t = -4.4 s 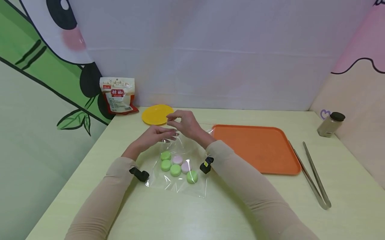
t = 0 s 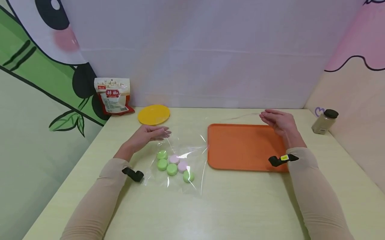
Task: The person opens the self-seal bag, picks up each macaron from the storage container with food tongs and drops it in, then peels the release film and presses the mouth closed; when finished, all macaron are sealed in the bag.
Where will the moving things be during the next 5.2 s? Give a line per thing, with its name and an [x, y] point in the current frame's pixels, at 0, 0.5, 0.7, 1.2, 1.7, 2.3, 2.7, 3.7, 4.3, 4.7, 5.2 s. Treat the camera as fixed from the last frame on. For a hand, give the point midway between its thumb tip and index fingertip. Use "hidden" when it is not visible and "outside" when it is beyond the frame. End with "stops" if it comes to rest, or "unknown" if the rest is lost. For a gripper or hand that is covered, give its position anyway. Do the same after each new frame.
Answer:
thin clear release film strip: [236, 117] [235, 131] [236, 131] [235, 139] [235, 137] [235, 142] [236, 142] [237, 129] [228, 128] [234, 134] hidden
right hand: [258, 111] [252, 118] [253, 118] [245, 131] [245, 129] [248, 138] [247, 140] [242, 116] [237, 127] [245, 132] [243, 122]

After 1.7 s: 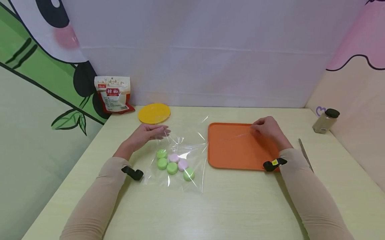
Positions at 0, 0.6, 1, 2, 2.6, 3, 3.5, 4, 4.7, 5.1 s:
thin clear release film strip: [235, 136] [235, 141] [236, 141] [237, 128] [228, 127] [235, 133] hidden hidden hidden hidden
right hand: [246, 128] [249, 137] [247, 140] [243, 115] [237, 127] [246, 132] [244, 121] [220, 115] [199, 124] [199, 125]

